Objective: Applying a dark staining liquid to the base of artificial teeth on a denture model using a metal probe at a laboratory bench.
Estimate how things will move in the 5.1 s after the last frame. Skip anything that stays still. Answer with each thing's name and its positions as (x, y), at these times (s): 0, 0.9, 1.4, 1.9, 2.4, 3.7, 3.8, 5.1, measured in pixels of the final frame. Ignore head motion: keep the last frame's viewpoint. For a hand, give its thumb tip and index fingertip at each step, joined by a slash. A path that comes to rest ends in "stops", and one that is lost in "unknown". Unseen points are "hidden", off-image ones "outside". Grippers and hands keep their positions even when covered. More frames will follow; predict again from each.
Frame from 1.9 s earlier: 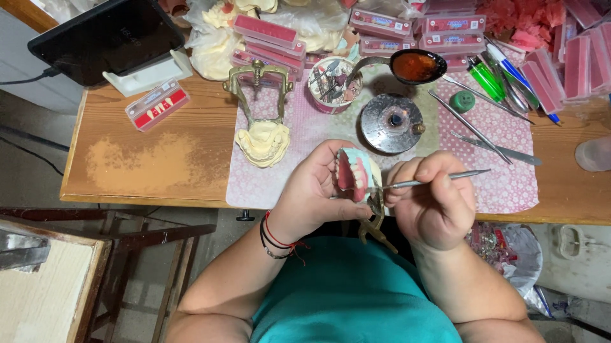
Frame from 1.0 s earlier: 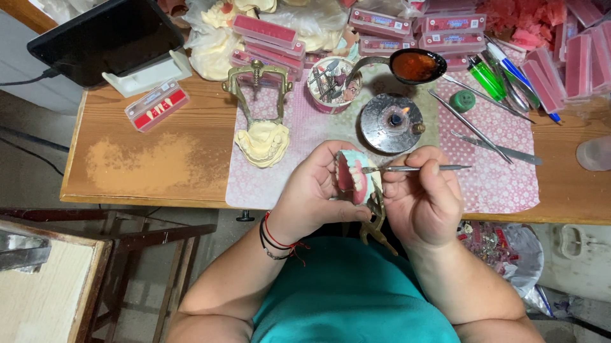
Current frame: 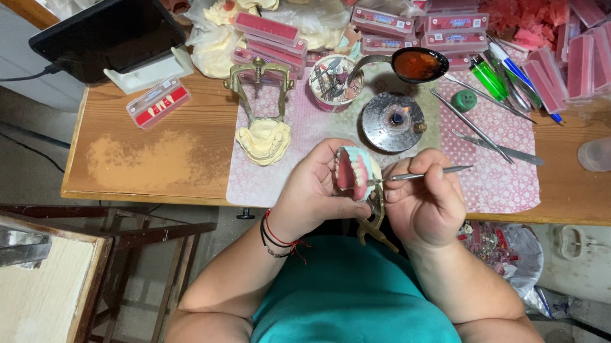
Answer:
metal wax spatula probe: (420, 174) (446, 209) (453, 212) (452, 191) (447, 193) (414, 170) (415, 172) (482, 135)
right hand: (437, 169)/(417, 168) (442, 209)/(423, 204) (451, 211)/(432, 204) (457, 191)/(437, 190) (452, 194)/(433, 191) (428, 166)/(415, 161) (428, 169)/(414, 164) (479, 125)/(464, 114)

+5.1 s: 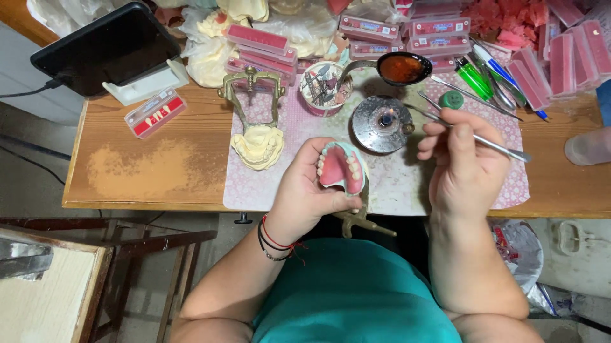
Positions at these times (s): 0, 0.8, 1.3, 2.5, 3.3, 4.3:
metal wax spatula probe: (465, 132) (471, 131) (480, 93) (438, 184) (435, 171) (427, 200)
left hand: (360, 205)/(340, 155) (362, 193)/(329, 152) (367, 185)/(340, 141) (362, 187)/(337, 147) stops
right hand: (460, 122)/(447, 113) (470, 120)/(457, 121) (472, 80)/(461, 82) (445, 186)/(425, 181) (447, 171)/(428, 166) (434, 206)/(415, 197)

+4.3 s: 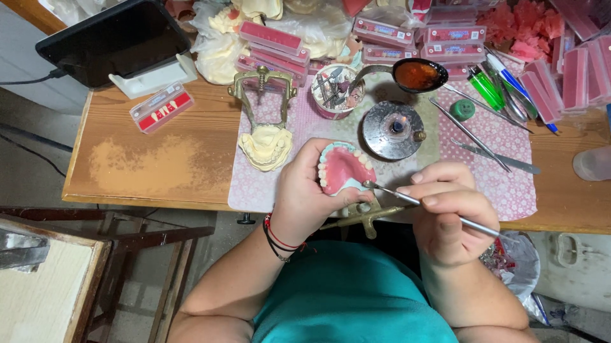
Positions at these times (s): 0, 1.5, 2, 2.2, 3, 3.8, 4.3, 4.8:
metal wax spatula probe: (440, 212) (431, 209) (434, 215) (435, 218) (431, 229) (451, 144) (453, 145) (459, 143)
left hand: (370, 195)/(344, 153) (379, 203)/(348, 153) (370, 200)/(340, 152) (382, 202)/(350, 153) (366, 193)/(338, 152) (366, 189)/(347, 134) (367, 190)/(350, 138) (365, 188)/(344, 126)
right hand: (448, 218)/(427, 207) (438, 228)/(410, 196) (446, 237)/(410, 204) (446, 242)/(411, 210) (429, 251)/(406, 219) (451, 140)/(439, 131) (459, 139)/(448, 135) (473, 138)/(459, 134)

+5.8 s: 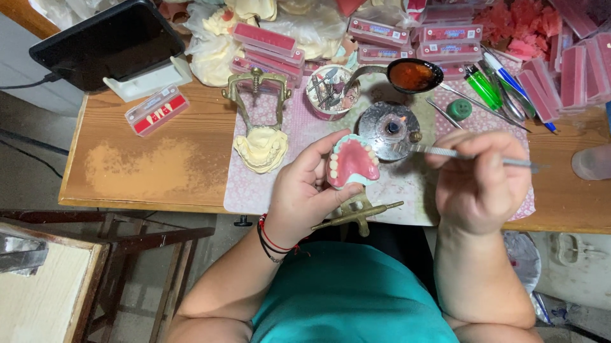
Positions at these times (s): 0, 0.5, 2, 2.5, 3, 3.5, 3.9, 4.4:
metal wax spatula probe: (470, 156) (446, 184) (446, 180) (442, 177) (439, 193) (437, 185) (479, 171) (466, 140)
right hand: (485, 155)/(463, 152) (456, 188)/(440, 180) (456, 186)/(439, 176) (450, 182)/(434, 173) (448, 196)/(430, 187) (442, 190)/(427, 181) (489, 168)/(466, 163) (475, 132)/(455, 131)

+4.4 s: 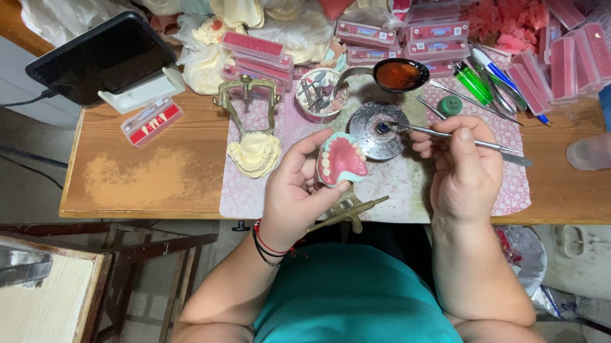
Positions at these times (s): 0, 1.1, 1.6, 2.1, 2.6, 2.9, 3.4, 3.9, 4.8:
metal wax spatula probe: (453, 137) (464, 132) (472, 98) (437, 152) (424, 164) (426, 157) (430, 164) (419, 171) (421, 197)
right hand: (461, 128)/(443, 128) (474, 123)/(451, 122) (476, 85)/(459, 88) (454, 145)/(434, 145) (430, 162)/(416, 158) (434, 156)/(418, 152) (438, 160)/(419, 159) (424, 174)/(408, 165) (417, 200)/(403, 192)

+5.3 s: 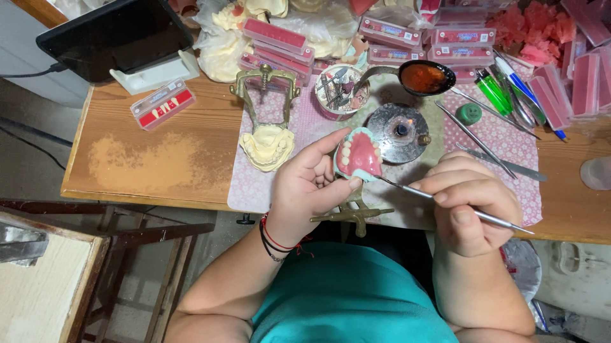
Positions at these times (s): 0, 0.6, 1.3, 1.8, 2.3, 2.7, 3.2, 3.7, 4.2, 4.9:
metal wax spatula probe: (454, 204) (464, 204) (497, 115) (460, 179) (443, 193) (457, 203) (456, 199) (470, 201) (469, 201) (459, 190)
right hand: (457, 209)/(441, 200) (469, 210)/(453, 201) (499, 103)/(482, 102) (474, 178)/(452, 173) (451, 194)/(433, 189) (467, 205)/(448, 199) (465, 200)/(444, 195) (481, 202)/(462, 198) (480, 202)/(464, 199) (478, 191)/(448, 185)

